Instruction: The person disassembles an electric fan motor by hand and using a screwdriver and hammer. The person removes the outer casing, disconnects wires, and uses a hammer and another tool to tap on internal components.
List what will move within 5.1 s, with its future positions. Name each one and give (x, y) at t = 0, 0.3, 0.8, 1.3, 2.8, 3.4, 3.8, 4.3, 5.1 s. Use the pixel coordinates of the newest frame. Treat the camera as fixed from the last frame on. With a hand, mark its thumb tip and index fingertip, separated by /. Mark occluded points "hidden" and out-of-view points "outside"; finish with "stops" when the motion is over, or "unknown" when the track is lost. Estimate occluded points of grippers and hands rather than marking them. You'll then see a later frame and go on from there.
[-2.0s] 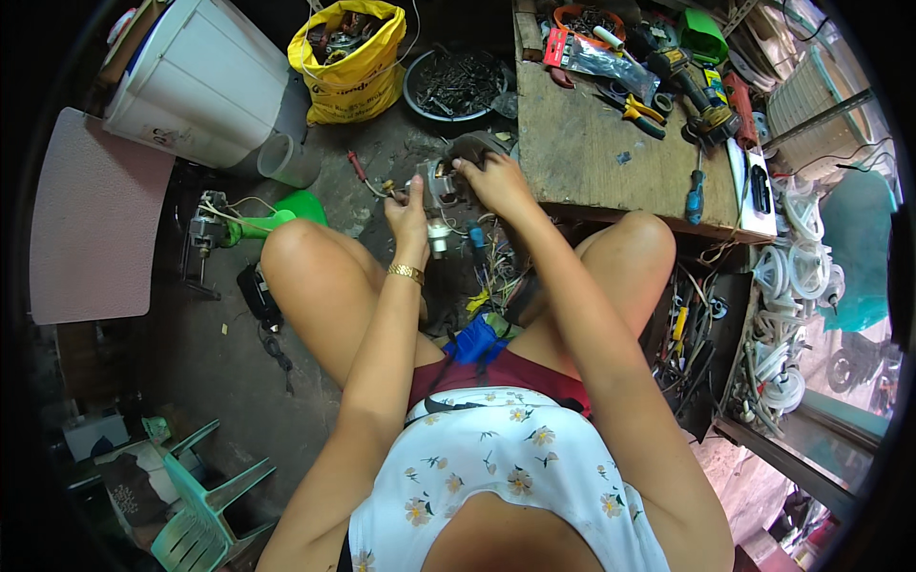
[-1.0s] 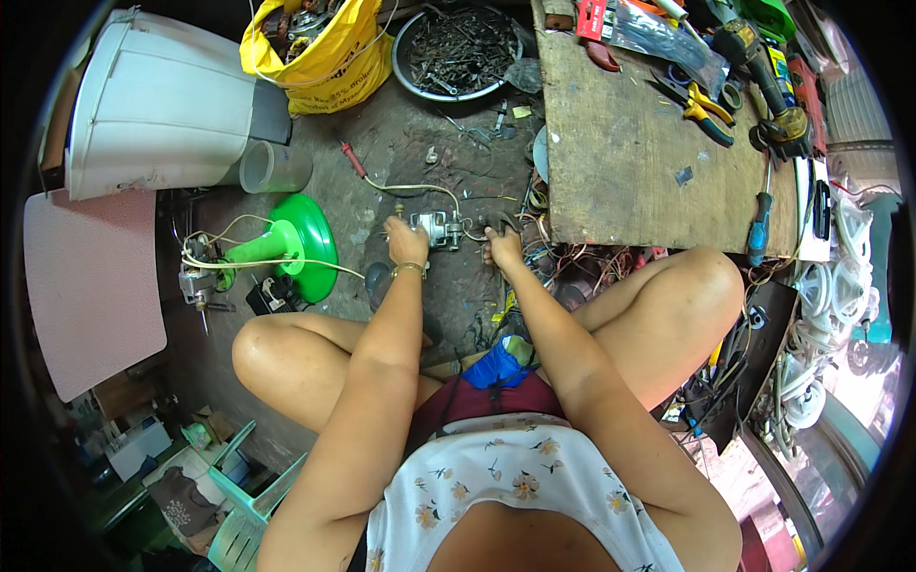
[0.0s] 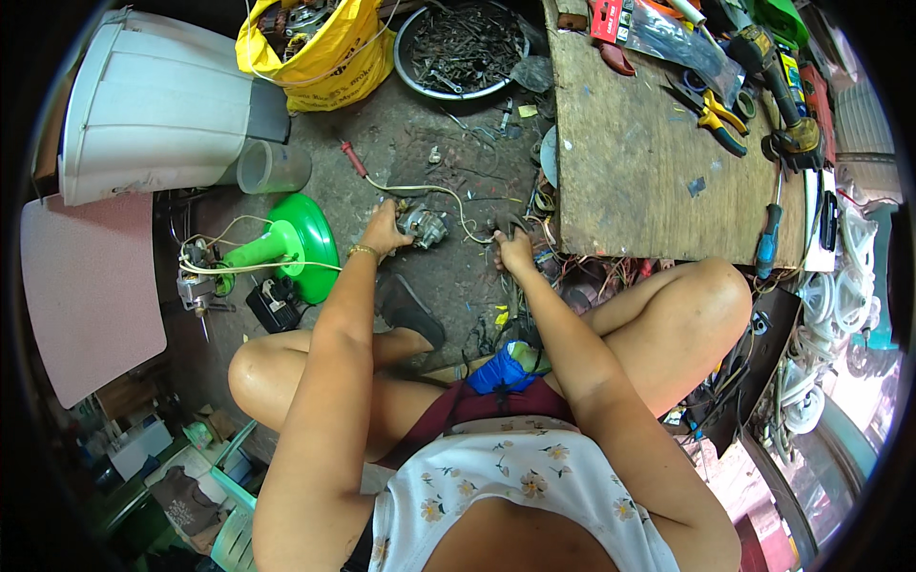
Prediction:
claw hammer: (505, 229) (514, 233) (517, 231) (497, 230) (475, 209) (479, 205) (478, 204) (476, 190) (475, 191)
wooden-handled screwdriver: hidden hidden hidden hidden (376, 186) (384, 98) (380, 183) (406, 189) (413, 192)
left hand: (409, 238)/(397, 209) (415, 235)/(398, 211) (412, 230)/(401, 210) (402, 235)/(392, 220) (365, 200)/(357, 195) (396, 125)/(401, 128) (390, 192)/(393, 187) (411, 198)/(414, 193) (417, 202)/(420, 196)
right hand: (494, 231)/(503, 226) (500, 238)/(509, 235) (505, 241)/(513, 238) (490, 245)/(494, 239) (471, 220)/(479, 206) (474, 224)/(483, 207) (475, 224)/(483, 207) (475, 210)/(483, 195) (474, 208)/(480, 192)

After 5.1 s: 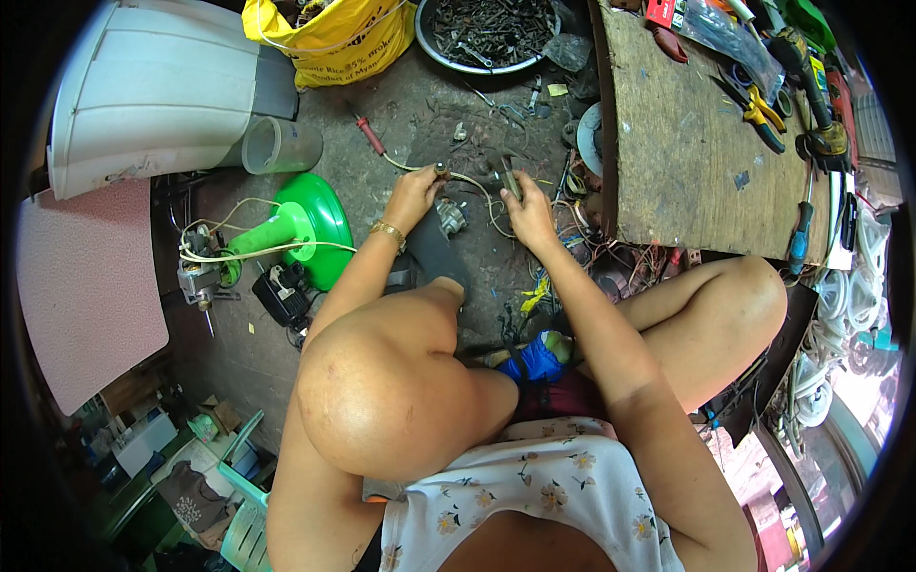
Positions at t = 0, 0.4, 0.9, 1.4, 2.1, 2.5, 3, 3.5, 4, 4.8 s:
claw hammer: (507, 172) (465, 154) (459, 177) (491, 135) (493, 147) (489, 149) (442, 142) (520, 131) (502, 146) (476, 158)
left hand: (441, 182)/(445, 176) (441, 187)/(446, 179) (444, 193)/(446, 185) (434, 188)/(435, 181) (434, 194)/(440, 181) (435, 196)/(442, 185) (442, 205)/(443, 203) (438, 178)/(439, 172) (439, 185)/(442, 182) (439, 189)/(443, 181)
right hand: (505, 190)/(511, 173) (481, 177)/(486, 158) (478, 190)/(483, 167) (498, 168)/(505, 146) (501, 179)/(510, 156) (497, 183)/(504, 160) (454, 185)/(455, 153) (522, 162)/(532, 143) (508, 174)/(518, 154) (488, 184)/(495, 160)

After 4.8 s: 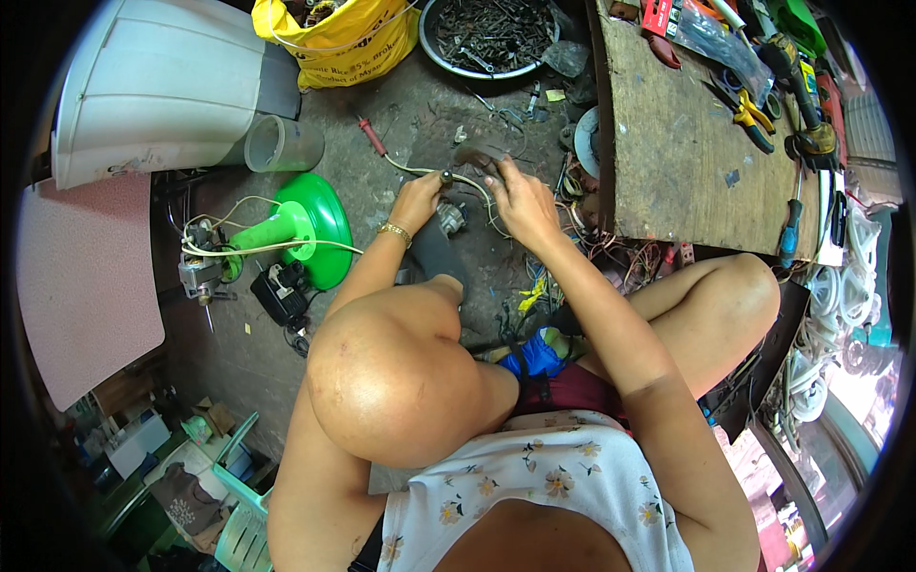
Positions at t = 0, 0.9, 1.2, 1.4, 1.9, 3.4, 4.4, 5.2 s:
claw hammer: (479, 157) (519, 113) (513, 128) (505, 135) (498, 139) (479, 157) (488, 154) (494, 144)
right hand: (491, 182)/(497, 159) (518, 144)/(527, 127) (516, 160)/(523, 145) (509, 162)/(518, 148) (504, 166)/(513, 151) (489, 179)/(495, 163) (495, 164)/(503, 149) (502, 170)/(511, 158)

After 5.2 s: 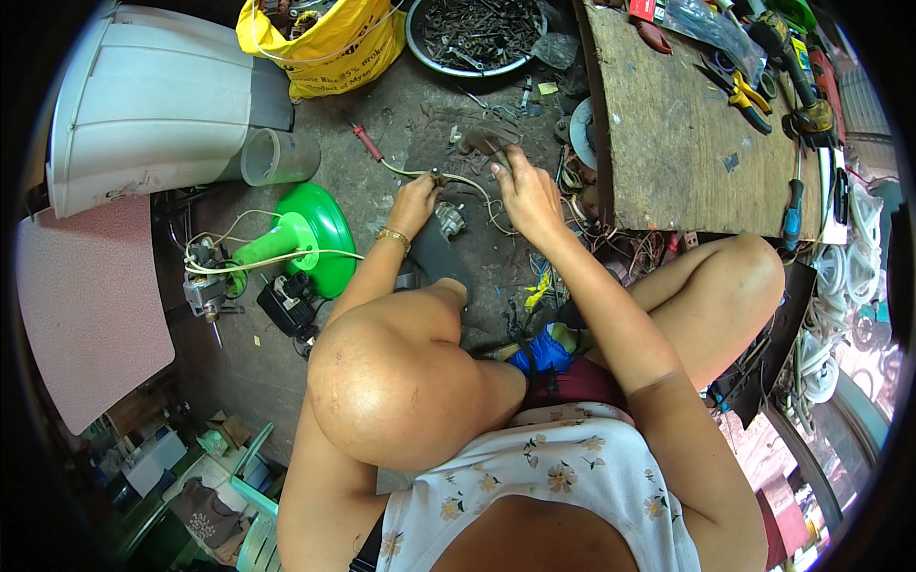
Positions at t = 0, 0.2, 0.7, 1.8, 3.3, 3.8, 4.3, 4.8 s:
claw hammer: (488, 143) (489, 143) (505, 145) (483, 161) (480, 161) (478, 163) (457, 180) (481, 142)
wooden-handled screwdriver: (435, 176) (437, 177) (409, 157) (444, 183) (436, 180) (438, 181) (440, 184) (417, 174)
left hand: (439, 187)/(440, 183) (440, 189)/(441, 184) (419, 165)/(422, 160) (436, 195)/(447, 184) (431, 193)/(444, 183) (434, 195)/(446, 184) (439, 193)/(442, 190) (421, 182)/(424, 176)
right hand: (498, 168)/(506, 155) (498, 169)/(506, 156) (510, 173)/(518, 160) (494, 186)/(501, 170) (491, 186)/(497, 170) (491, 188)/(496, 170) (475, 194)/(480, 174) (488, 173)/(494, 156)

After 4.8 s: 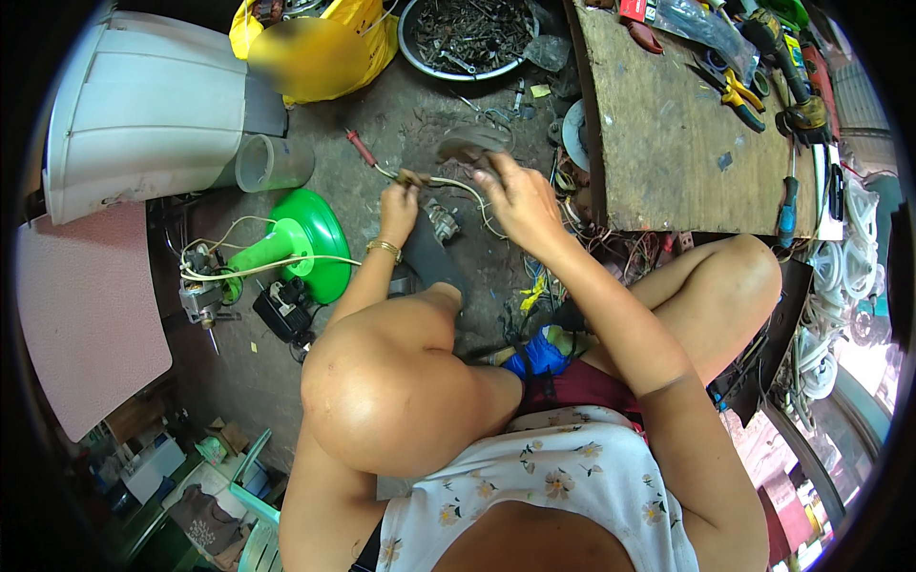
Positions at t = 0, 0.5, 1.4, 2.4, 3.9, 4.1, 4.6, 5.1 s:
claw hammer: (474, 146) (519, 220) (527, 218) (513, 196) (509, 184) (508, 180) (503, 170) (502, 171)
wooden-handled screwdriver: (411, 179) hidden hidden (366, 166) (428, 166) stops
left hand: (415, 187)/(418, 181) (361, 266)/(363, 266) (381, 281)/(384, 281) (381, 177)/(385, 177) (431, 178)/(434, 171) stops
right hand: (481, 177)/(487, 159) (519, 230)/(526, 225) (525, 231)/(532, 224) (513, 214)/(520, 200) (513, 209)/(519, 199) unknown

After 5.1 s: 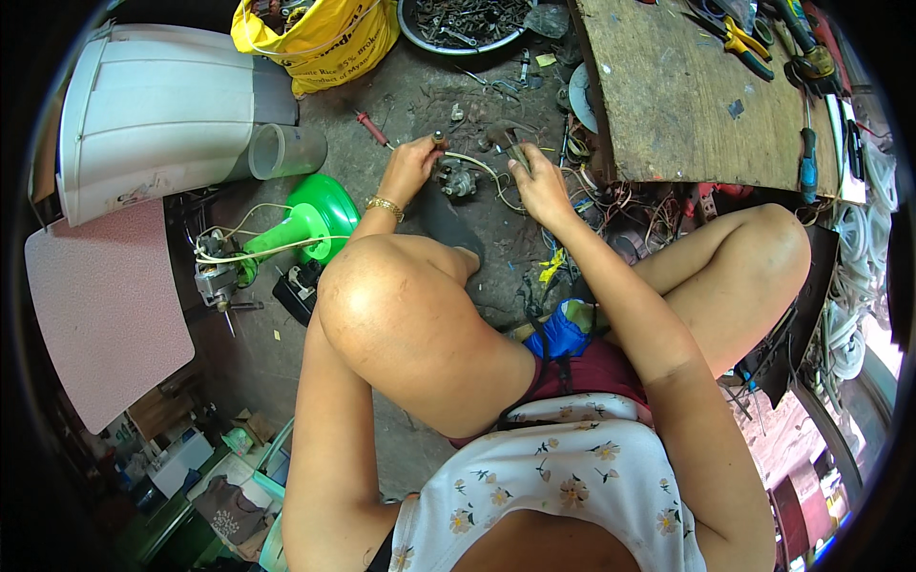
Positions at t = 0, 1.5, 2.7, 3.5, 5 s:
claw hammer: (510, 137) (511, 104) (481, 110) (467, 113) (497, 77)
right hand: (512, 161)/(518, 149) (517, 138)/(527, 118) (492, 136)/(499, 120) (483, 135)/(488, 121) (502, 106)/(511, 103)

